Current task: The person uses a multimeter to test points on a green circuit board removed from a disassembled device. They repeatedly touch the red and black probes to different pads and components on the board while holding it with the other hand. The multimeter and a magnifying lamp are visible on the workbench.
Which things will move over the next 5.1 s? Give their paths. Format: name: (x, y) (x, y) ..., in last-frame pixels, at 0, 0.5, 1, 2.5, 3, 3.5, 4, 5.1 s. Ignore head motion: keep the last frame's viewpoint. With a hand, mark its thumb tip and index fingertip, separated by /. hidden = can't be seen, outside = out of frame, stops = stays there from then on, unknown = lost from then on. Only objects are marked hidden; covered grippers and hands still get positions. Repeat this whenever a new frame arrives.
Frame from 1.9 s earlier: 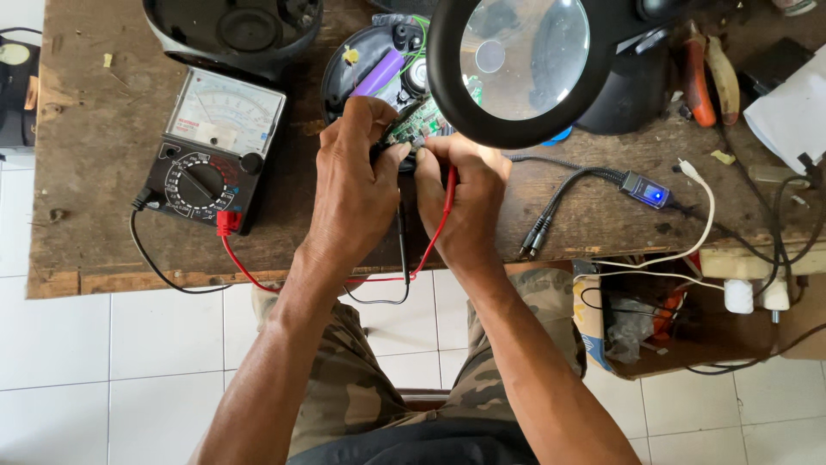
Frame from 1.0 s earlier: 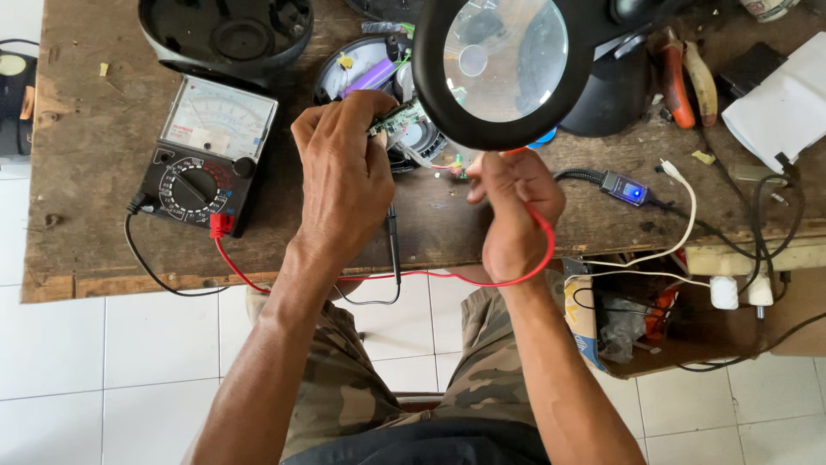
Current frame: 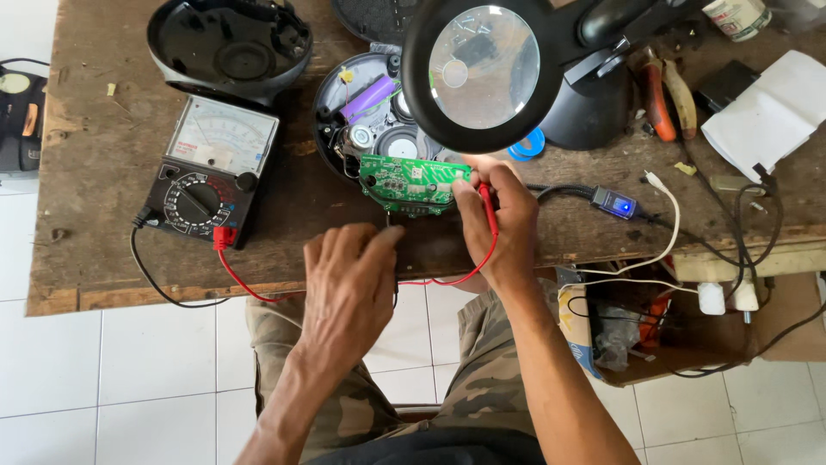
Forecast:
black multimeter probe: (390, 229) (370, 260) (371, 277) (423, 237) stops
left hand: (389, 254)/(401, 234) (362, 296)/(386, 254) (396, 255)/(393, 217) (444, 206)/(448, 187) stops

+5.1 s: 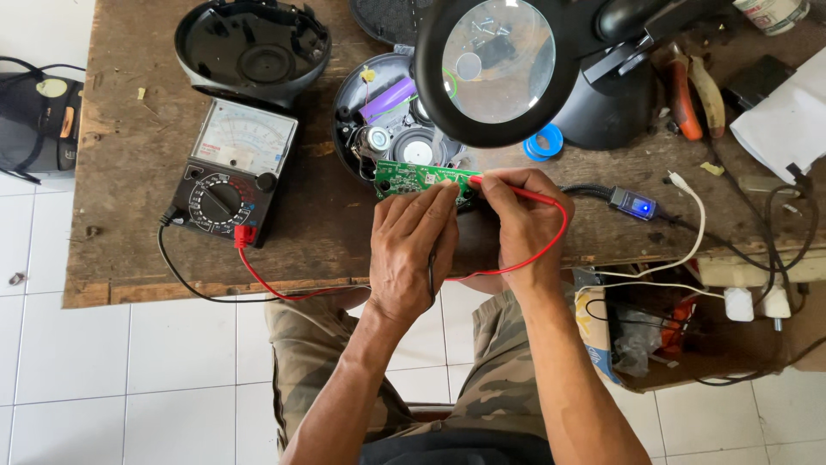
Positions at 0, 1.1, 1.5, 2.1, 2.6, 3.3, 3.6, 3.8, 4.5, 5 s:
red multimeter probe: (497, 185) (498, 186) (504, 180) (487, 213) (476, 214) (475, 210) (475, 208) (474, 211) (476, 209) (506, 212)
black multimeter probe: (435, 243) (363, 226) (364, 224) (369, 225) stops
left hand: (455, 209)/(460, 188) (380, 194)/(360, 172) (387, 193)/(359, 168) (391, 193)/(376, 173) stops
right hand: (486, 179)/(489, 178) (481, 178)/(484, 174) (495, 173)/(494, 171) (437, 215)/(461, 161) (427, 222)/(450, 163) (425, 218)/(451, 163) (426, 220)/(452, 166) (427, 218)/(454, 164) (453, 217)/(465, 158) (487, 191)/(488, 175)

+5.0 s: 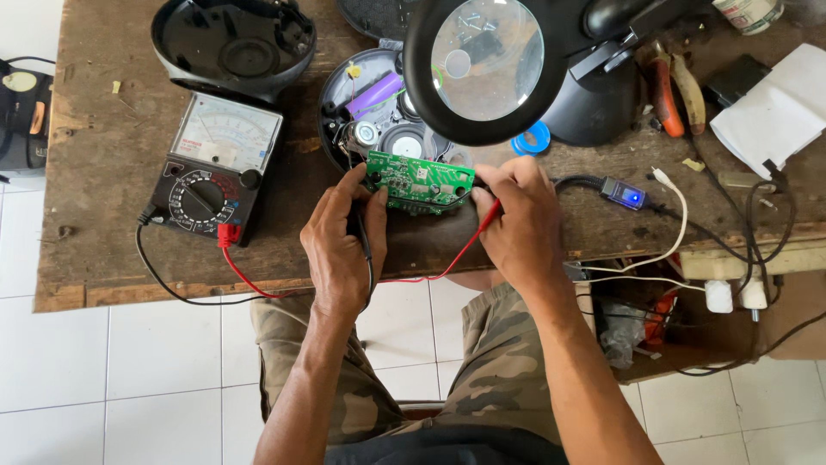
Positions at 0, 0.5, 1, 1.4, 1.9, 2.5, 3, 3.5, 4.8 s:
red multimeter probe: (494, 208) (496, 207) (486, 208) (487, 206) (500, 199) (471, 198) (468, 202) (468, 203) (474, 198)
black multimeter probe: (359, 225) (356, 224) (353, 225) (354, 224) (355, 225) (356, 226) (357, 227) (357, 227) (371, 242)
left hand: (380, 192)/(365, 169) (377, 192)/(362, 169) (374, 187)/(359, 167) (372, 188)/(358, 167) (373, 189)/(360, 168) (374, 189)/(363, 166) (376, 187)/(365, 165) (374, 189)/(365, 168) (407, 212)/(412, 206)
right hand: (475, 187)/(476, 171) (463, 196)/(478, 171) (463, 189)/(474, 169) (464, 189)/(473, 170) (463, 186)/(484, 157) (410, 217)/(453, 155) (413, 221)/(453, 160) (412, 218)/(453, 157) (425, 203)/(453, 158)

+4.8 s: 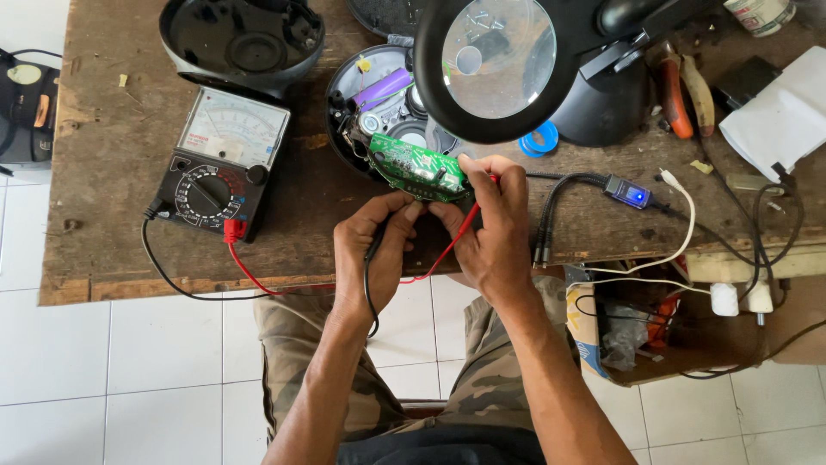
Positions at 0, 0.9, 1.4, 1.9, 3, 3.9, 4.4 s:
black multimeter probe: (377, 239) (378, 242) (379, 244) (379, 246) (380, 246) (343, 197) (372, 101)
left hand: (414, 210)/(419, 204) (413, 208)/(418, 203) (413, 210)/(421, 203) (413, 209)/(421, 203) (408, 210)/(410, 197) (352, 152)/(352, 133) (357, 82)/(367, 87)
right hand: (432, 201)/(461, 156) (432, 202)/(460, 158) (433, 203)/(461, 160) (432, 203)/(460, 160) (453, 196)/(462, 163) (467, 205)/(466, 156) (472, 209)/(463, 161)

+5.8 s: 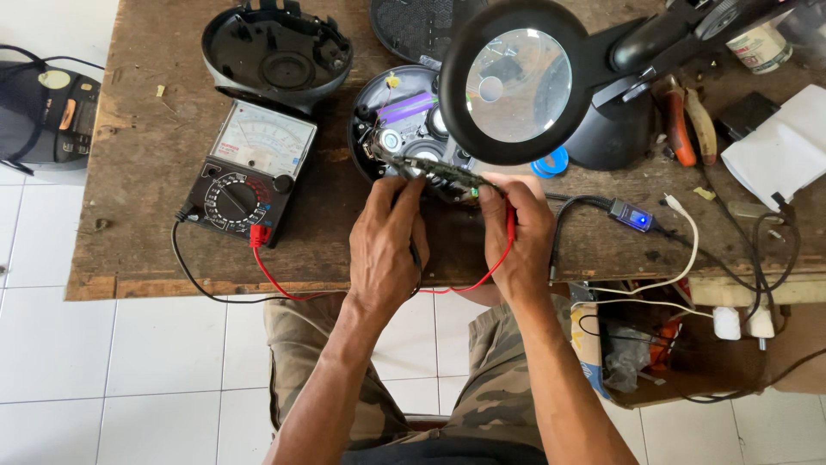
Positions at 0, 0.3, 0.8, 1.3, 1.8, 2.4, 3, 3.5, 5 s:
green circuit board: (436, 173) (440, 186) (437, 191) (415, 202) (408, 206) (406, 215) (406, 215) (406, 215) (408, 207)
red multimeter probe: (510, 217) (506, 219) (494, 219) (485, 213) (479, 217) (503, 201) (472, 127) (497, 156) (488, 205)
black multimeter probe: (416, 253) (416, 251) (358, 211) (337, 214) (333, 219) (332, 217) (337, 218) (341, 215) (400, 265)
round device housing with purple battery: (413, 128) (413, 128) (410, 129) (384, 141) (377, 142) (377, 143) (382, 152) stops
black magnifying lamp: (518, 85) (518, 85) (518, 85) (518, 85) (518, 85) (518, 85) (503, 31) (518, 61) (503, 56)
left hand: (412, 206)/(425, 178) (411, 210)/(426, 199) (364, 181)/(346, 163) (345, 189)/(310, 159) (337, 188)/(298, 153) (334, 188)/(297, 154) (333, 187)/(303, 146) (337, 188)/(306, 146) (420, 233)/(416, 205)
right hand: (484, 181)/(486, 183) (476, 204)/(478, 189) (481, 220)/(478, 209) (456, 221)/(463, 179) (431, 229)/(454, 189) (480, 194)/(476, 175) (433, 110)/(423, 115) (459, 128)/(465, 112) (440, 206)/(436, 197)

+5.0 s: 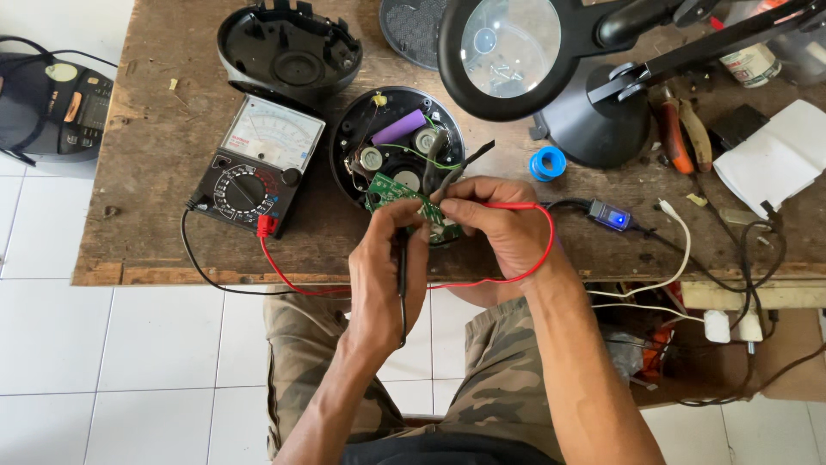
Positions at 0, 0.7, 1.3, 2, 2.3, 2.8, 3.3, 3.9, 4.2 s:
green circuit board: (410, 205) (429, 212) (426, 179) (415, 139) (421, 147) (417, 140) (416, 141) (415, 142) (421, 153)
red multimeter probe: (488, 205) (509, 197) (543, 189) (525, 167) (533, 161) (501, 185) (489, 189) (503, 183) (481, 184)
black multimeter probe: (401, 261) (409, 255) (387, 224) (358, 174) (364, 185) (362, 178) (365, 182) (363, 190) (361, 198)
left hand: (421, 230)/(419, 203) (415, 233)/(429, 202) (423, 178)/(419, 173) (393, 141)/(395, 150) (404, 151)/(401, 158) (394, 138)/(397, 150) (395, 142)/(396, 153) (398, 148)/(399, 156) (403, 159)/(400, 165)
right hand: (441, 205)/(437, 196) (475, 188)/(466, 178) (486, 159)/(483, 148) (487, 149)/(484, 124) (491, 138)/(493, 111) (456, 176)/(458, 160) (445, 168)/(444, 155) (469, 153)/(472, 145) (450, 167)/(446, 166)

